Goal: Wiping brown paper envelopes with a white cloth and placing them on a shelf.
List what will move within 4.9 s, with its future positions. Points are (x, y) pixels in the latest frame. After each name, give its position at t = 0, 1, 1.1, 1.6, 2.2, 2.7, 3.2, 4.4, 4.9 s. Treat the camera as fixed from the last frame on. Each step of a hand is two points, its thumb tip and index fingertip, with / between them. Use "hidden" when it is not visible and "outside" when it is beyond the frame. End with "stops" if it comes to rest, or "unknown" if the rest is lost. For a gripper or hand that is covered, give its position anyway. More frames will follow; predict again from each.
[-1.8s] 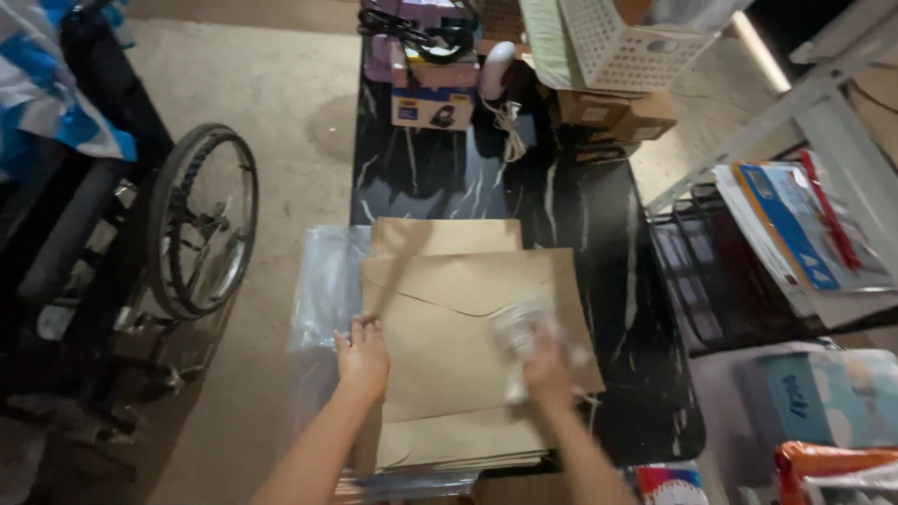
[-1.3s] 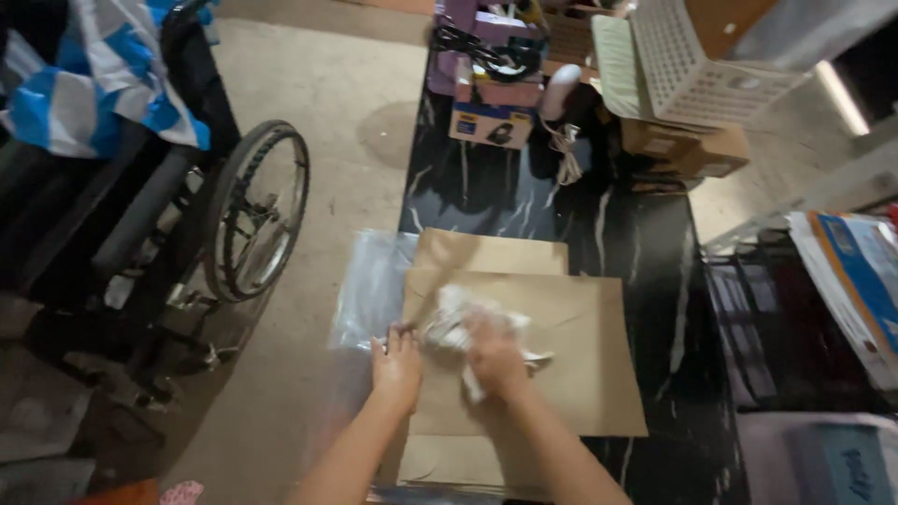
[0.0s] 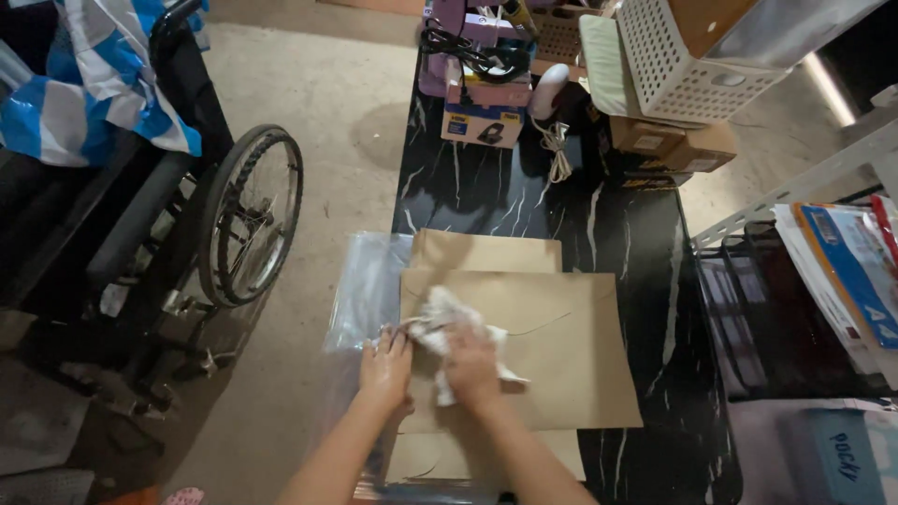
white cloth: (457, 334) (620, 387) (617, 390) (660, 354) (492, 371) (500, 352) (452, 333) (550, 314) (532, 314)
brown paper envelope: (514, 351) (514, 351) (514, 351) (549, 296) (533, 314) (504, 347) (511, 374) stops
left hand: (405, 407)/(406, 345) (473, 403)/(474, 386) (495, 446)/(496, 389) (537, 405)/(529, 360) (459, 329)/(467, 329) (406, 340)/(417, 339) (403, 351)/(392, 328) (403, 356)/(391, 332) (400, 358)/(389, 333)
right hand: (445, 360)/(446, 321) (604, 389)/(630, 376) (609, 386)/(633, 374) (656, 332)/(661, 332) (498, 411)/(502, 376) (503, 361)/(499, 340) (433, 368)/(436, 341) (519, 316)/(536, 299) (515, 325)/(527, 304)

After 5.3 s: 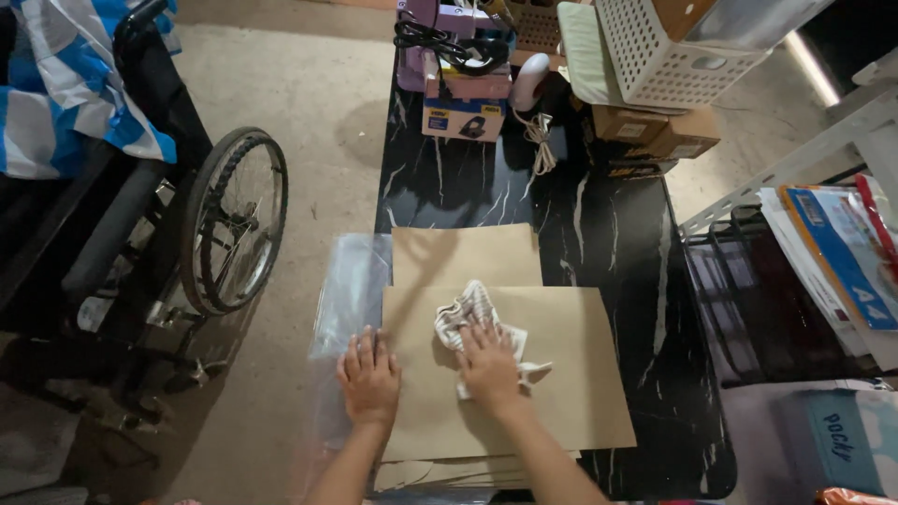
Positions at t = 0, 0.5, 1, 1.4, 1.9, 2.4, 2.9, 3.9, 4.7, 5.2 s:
white cloth: (477, 325) (476, 332) (576, 354) (572, 372) (566, 382) (442, 376) (426, 344) (431, 359) (421, 294) (562, 301)
right hand: (465, 348)/(473, 323) (452, 359)/(460, 336) (550, 361)/(566, 343) (562, 382)/(565, 362) (562, 404)/(566, 374) (441, 415)/(429, 387) (415, 385)/(408, 358) (406, 396)/(415, 359) (403, 315)/(408, 292) (542, 303)/(558, 291)

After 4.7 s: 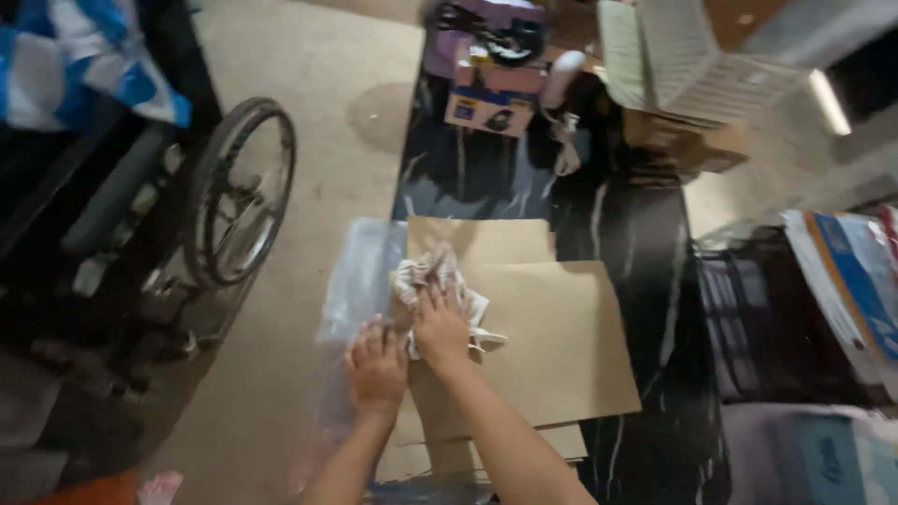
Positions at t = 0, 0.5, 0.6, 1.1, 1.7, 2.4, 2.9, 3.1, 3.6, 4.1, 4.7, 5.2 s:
white cloth: (438, 290) (578, 311) (535, 314) (594, 362) (562, 354) (471, 304) (522, 302) (441, 306) (570, 365) (559, 362) (491, 357) (557, 367)
brown paper envelope: (514, 345) (514, 345) (514, 345) (514, 345) (514, 345) (514, 345) (514, 345) (514, 345) (514, 345) (517, 359) (442, 307) (518, 258)
left hand: (402, 347)/(391, 326) (398, 348)/(391, 325) (397, 348)/(390, 324) (397, 345)/(391, 322) (413, 348)/(385, 319) (412, 349)/(389, 321) (414, 348)/(390, 325) (413, 349)/(389, 328) (412, 349)/(389, 322) (426, 336)/(420, 305) (361, 272)/(395, 257) (395, 276)/(396, 272)
right hand: (417, 311)/(424, 287) (556, 311)/(573, 301) (513, 316)/(522, 304) (560, 368)/(583, 350) (532, 363)/(539, 350) (447, 323)/(456, 304) (492, 314)/(496, 306) (431, 332)/(434, 310) (558, 383)/(568, 363) (530, 372)/(544, 352) (483, 382)/(486, 359) (549, 338)/(540, 329)

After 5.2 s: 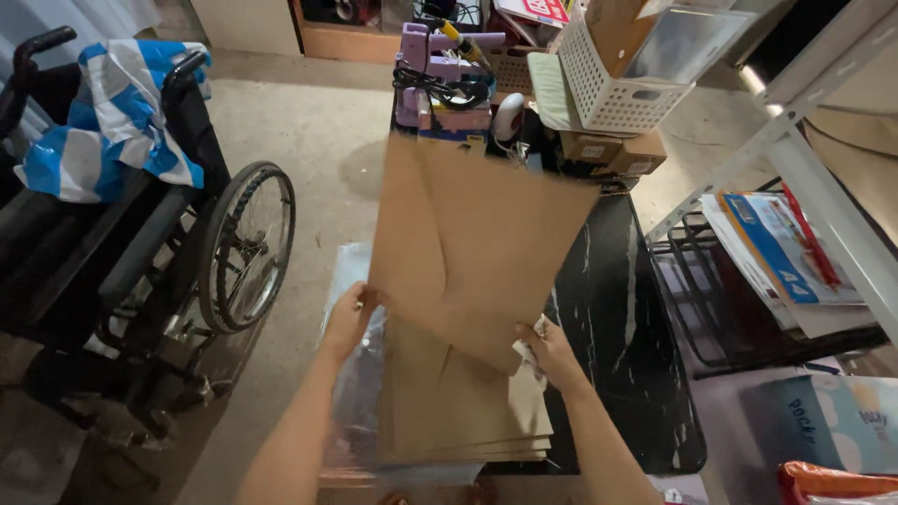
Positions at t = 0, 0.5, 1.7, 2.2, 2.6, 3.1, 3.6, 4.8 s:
white cloth: (530, 351) (503, 375) hidden hidden (518, 343) (518, 343) (510, 369) (513, 349)
brown paper envelope: (474, 252) (450, 226) outside outside outside outside hidden hidden
brown paper envelope: (460, 400) (460, 400) (460, 400) (460, 400) (460, 400) (460, 400) (460, 400) (479, 353)
left hand: (377, 292)/(379, 290) (349, 264)/(348, 259) (857, 229)/(858, 192) (846, 215)/(834, 171) (834, 226)/(810, 184) (792, 233)/(767, 201) (423, 362)/(402, 347) (456, 299)/(461, 295)
right hand: (521, 327)/(514, 323) (508, 350)/(515, 349) outside outside outside (845, 283)/(840, 269) (500, 388)/(500, 348) (513, 355)/(514, 329)

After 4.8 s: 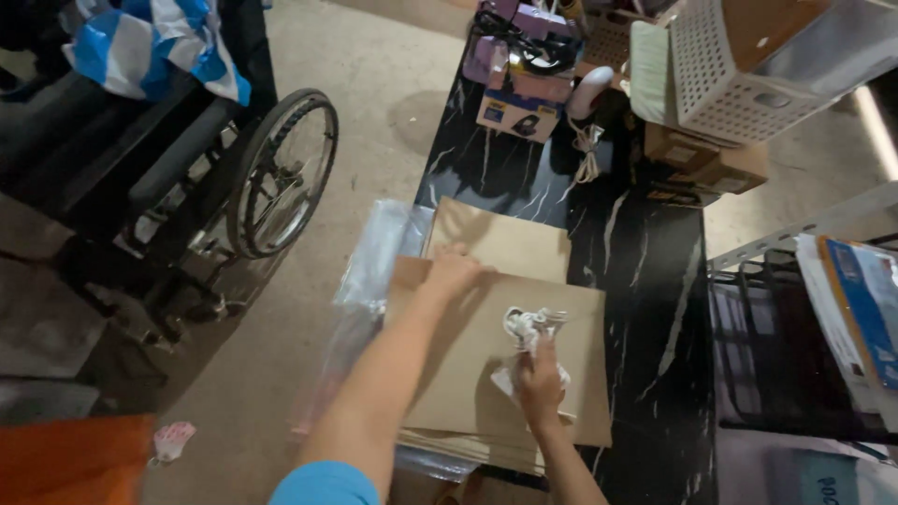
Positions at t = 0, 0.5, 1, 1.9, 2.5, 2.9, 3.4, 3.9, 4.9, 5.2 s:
white cloth: (530, 348) (540, 349) (460, 301) (505, 317) (603, 338) (547, 327) (460, 325) (480, 353) (601, 392) (484, 355)
brown paper envelope: (494, 348) (522, 354) stops
left hand: (483, 280)/(490, 276) (437, 334)/(440, 306) (431, 330)/(430, 319) (431, 329)/(431, 318) (430, 336)/(429, 320) (428, 335)/(430, 314) (426, 334)/(427, 319) (432, 333)/(433, 319) (433, 339)/(434, 314) (431, 331)/(435, 315)
right hand: (529, 355)/(537, 328) (528, 354)/(538, 333) (446, 308)/(449, 294) (483, 322)/(488, 306) (585, 329)/(592, 325) (533, 332)/(527, 312) (440, 342)/(447, 320) (459, 362)/(463, 345) (581, 381)/(589, 370) (471, 369)/(466, 345)

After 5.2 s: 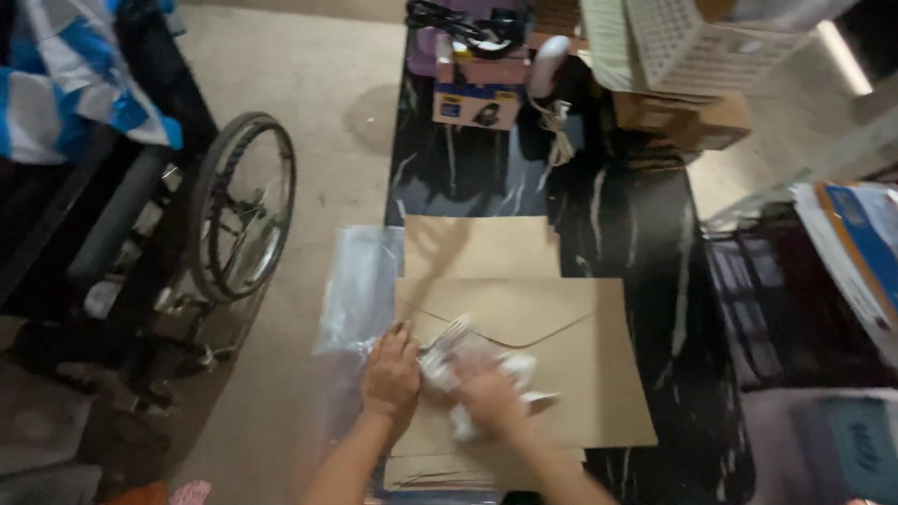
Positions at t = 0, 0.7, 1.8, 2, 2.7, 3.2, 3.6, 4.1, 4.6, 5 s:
white cloth: (474, 370) (464, 307) (533, 308) (583, 323) (579, 368) (637, 402) (609, 399) (693, 312) (459, 333) (474, 331)
brown paper envelope: (519, 362) (519, 362) (519, 362) (519, 362) (519, 362) (519, 362) (490, 352) (641, 240) (530, 348) (536, 338)
left hand: (414, 358)/(415, 340) (430, 366)/(411, 327) (423, 366)/(409, 330) (420, 367)/(408, 334) (418, 361)/(409, 333) (542, 425)/(530, 365) (573, 430)/(573, 398) (540, 330)/(548, 339) (418, 363)/(383, 365) (409, 346)/(394, 329)
right hand: (463, 389)/(454, 364) (449, 326)/(453, 303) (523, 322)/(525, 300) (555, 331)/(563, 313) (565, 365)/(577, 351) (637, 386)/(651, 376) (610, 362)/(610, 361) (607, 278)/(612, 260) (447, 365)/(441, 338) (467, 359)/(455, 337)

